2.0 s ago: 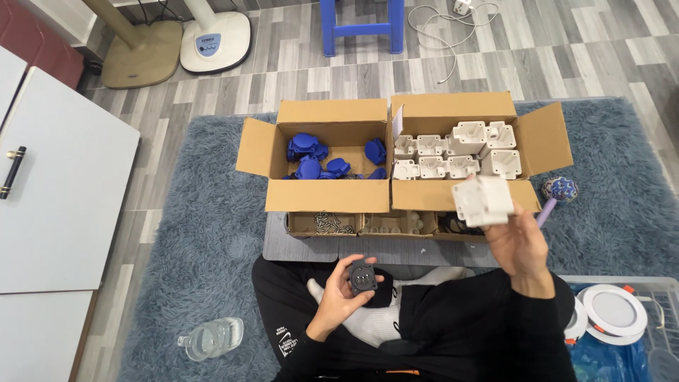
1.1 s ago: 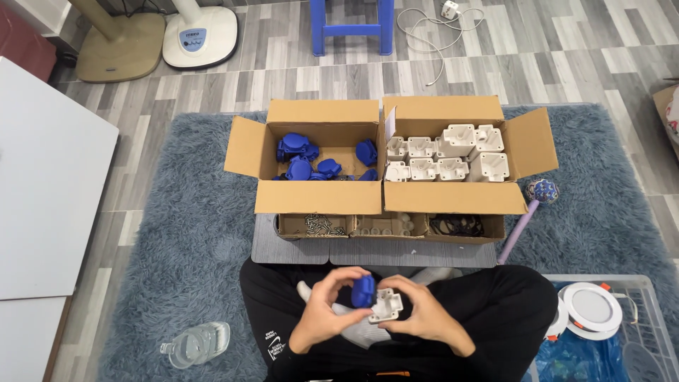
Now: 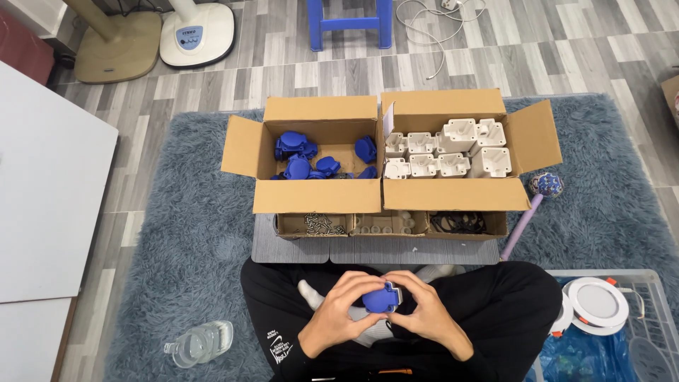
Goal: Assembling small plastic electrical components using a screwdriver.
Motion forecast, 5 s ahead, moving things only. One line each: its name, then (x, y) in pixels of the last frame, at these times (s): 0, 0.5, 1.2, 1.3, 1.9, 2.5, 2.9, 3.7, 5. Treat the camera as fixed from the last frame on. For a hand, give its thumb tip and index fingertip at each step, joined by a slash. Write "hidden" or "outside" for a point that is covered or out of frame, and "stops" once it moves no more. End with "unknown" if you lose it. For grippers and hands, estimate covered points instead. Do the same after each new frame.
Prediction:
blue socket cover with black insert: (380, 300) (380, 300) (379, 301) (379, 300) (380, 298) (374, 295) (361, 297) (343, 290) (345, 291)
white plastic socket housing: (394, 297) (393, 296) (393, 296) (393, 295) (394, 294) (390, 291) (372, 289) (358, 284) (360, 285)
left hand: (383, 318)/(384, 286) (385, 315)/(385, 286) (384, 316)/(385, 290) (384, 316)/(386, 290) (384, 315)/(385, 288) (379, 313)/(379, 286) (373, 303)/(364, 262) (354, 288)/(355, 266) (354, 287)/(358, 270)
right hand: (385, 318)/(383, 280) (388, 315)/(383, 280) (386, 316)/(382, 279) (387, 315)/(383, 279) (385, 314)/(383, 277) (381, 309)/(383, 276) (372, 311)/(371, 281) (373, 286)/(372, 247) (374, 213)/(380, 211)

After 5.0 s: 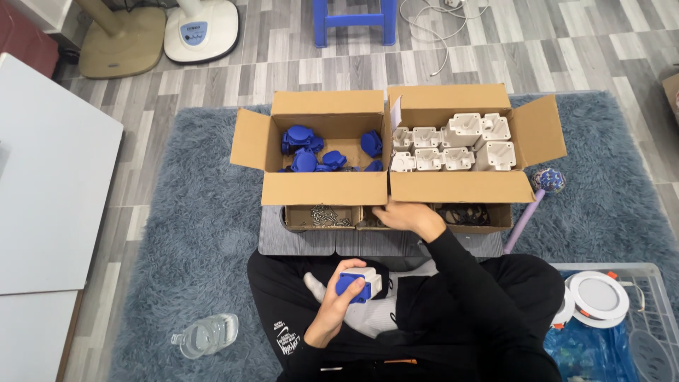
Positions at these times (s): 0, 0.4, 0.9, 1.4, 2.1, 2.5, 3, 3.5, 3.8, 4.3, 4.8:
blue socket cover with black insert: (352, 288) (347, 286) (346, 280) (348, 280) (360, 284) (382, 297) (386, 307) (369, 270) (379, 261) (375, 250) (370, 249)
white plastic socket housing: (367, 281) (363, 280) (361, 274) (362, 274) (366, 272) (378, 281) (384, 290) (375, 258) (381, 250) (374, 254) (370, 253)
small grey threaded plug: hidden hidden (399, 233) (377, 277) (383, 278) hidden hidden hidden hidden hidden hidden
orange-handled screwdriver: (384, 362) (384, 362) (384, 362) (384, 362) (384, 362) (384, 362) (384, 362) (388, 363) (392, 363) (398, 338) (417, 239)
left hand: (362, 283)/(365, 266) (357, 281)/(362, 264) (354, 276)/(358, 261) (356, 273)/(360, 259) (374, 285)/(366, 261) (401, 299)/(379, 266) (403, 313)/(388, 278) (390, 287)/(369, 246) (384, 272)/(378, 243) (389, 260)/(368, 239) (391, 255)/(363, 237)
right hand: (379, 209)/(385, 207) (387, 206)/(393, 193) (399, 245)/(393, 230) (378, 288)/(374, 274) (385, 284)/(383, 279) (394, 272)/(387, 280) (396, 274)/(382, 290) (404, 355)/(403, 357) (411, 367)/(403, 362) (416, 346)/(408, 334) (445, 249)/(467, 229)

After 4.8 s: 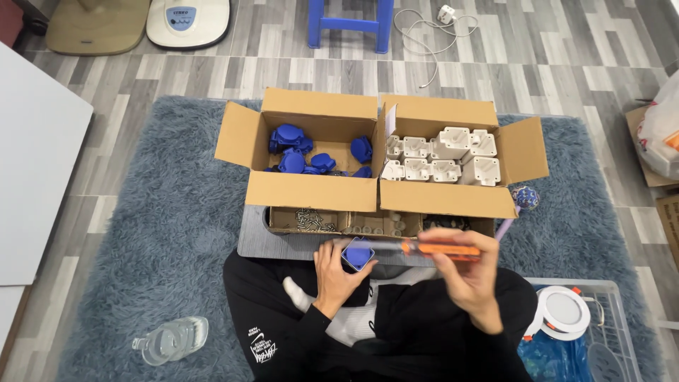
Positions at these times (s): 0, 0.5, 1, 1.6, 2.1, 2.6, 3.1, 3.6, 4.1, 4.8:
orange-handled screwdriver: (416, 247) (355, 225) (381, 218) (403, 217) (406, 219) (425, 226) (419, 217) (406, 224) (398, 228) (397, 234)
small metal screw: hidden hidden hidden (319, 216) (319, 225) (359, 262) (380, 243) (375, 249) stops
left hand: (376, 262)/(350, 241) (367, 274)/(342, 244) (319, 227)/(307, 208) (317, 221)/(320, 213) (315, 228)/(322, 225) (360, 266)/(362, 258) (376, 271)/(367, 243) stops
right hand: (436, 259)/(459, 241) (352, 232)/(361, 222) (391, 219)/(406, 206) (427, 213)/(441, 203) (432, 216)/(447, 202) (442, 223)/(472, 176) (435, 224)/(459, 187) (414, 230)/(425, 194) (414, 235)/(409, 200) (409, 240)/(389, 205)

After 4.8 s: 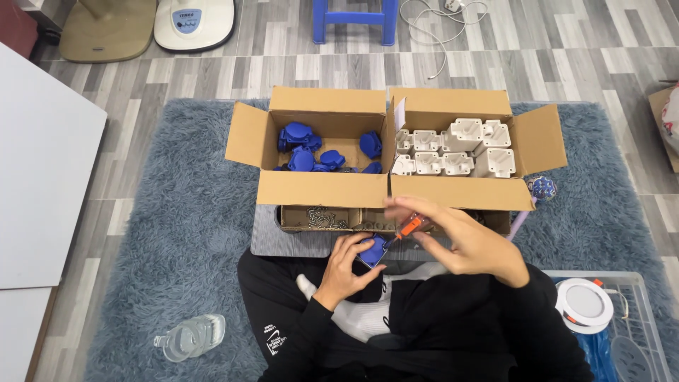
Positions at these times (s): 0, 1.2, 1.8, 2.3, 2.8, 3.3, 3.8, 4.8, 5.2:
right hand: (417, 235)/(396, 201) (383, 229)/(384, 196) (389, 229)/(384, 201) (405, 240)/(382, 213) (390, 241)/(377, 204) (387, 229)/(381, 200) (404, 243)/(377, 214) (388, 230)/(390, 197) (412, 228)/(429, 193)

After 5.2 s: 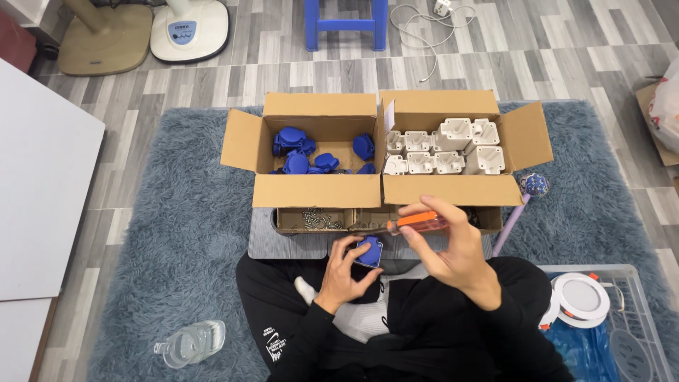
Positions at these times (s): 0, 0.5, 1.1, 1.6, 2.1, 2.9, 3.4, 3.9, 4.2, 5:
orange-handled screwdriver: (399, 225) (361, 219) (388, 215) (402, 214) (404, 213) (409, 221) (418, 223) (420, 215) (407, 224) (398, 227)
small metal screw: hidden hidden hidden (325, 218) (325, 220) (325, 232) (352, 245) (368, 245) (379, 246) (375, 251)
left hand: (381, 269)/(369, 245) (381, 267)/(364, 247) (332, 228)/(317, 210) (327, 221)/(327, 213) (328, 221)/(324, 215) (326, 231)/(327, 226) (357, 250)/(354, 241) (378, 268)/(367, 237) (376, 265)/(366, 240) (375, 267)/(365, 246)
right hand: (405, 229)/(419, 194) (362, 225)/(372, 211) (403, 217)/(421, 199) (424, 212)/(444, 195) (430, 212)/(449, 196) (438, 220)/(460, 201) (439, 220)/(471, 175) (425, 218)/(447, 181) (409, 226)/(419, 193) (383, 225)/(393, 194)

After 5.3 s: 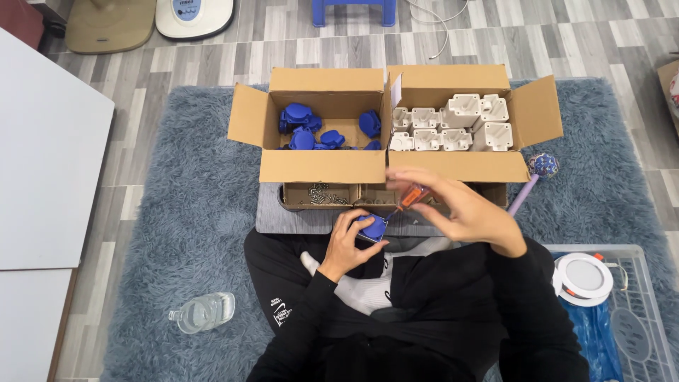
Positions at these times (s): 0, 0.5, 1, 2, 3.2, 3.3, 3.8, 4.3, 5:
right hand: (413, 207)/(393, 174) (388, 202)/(393, 169) (397, 207)/(385, 180) (385, 202)/(382, 174) (389, 208)/(380, 183) (383, 201)/(381, 175) (401, 214)/(382, 185) (409, 215)/(380, 186) (406, 217)/(380, 191)

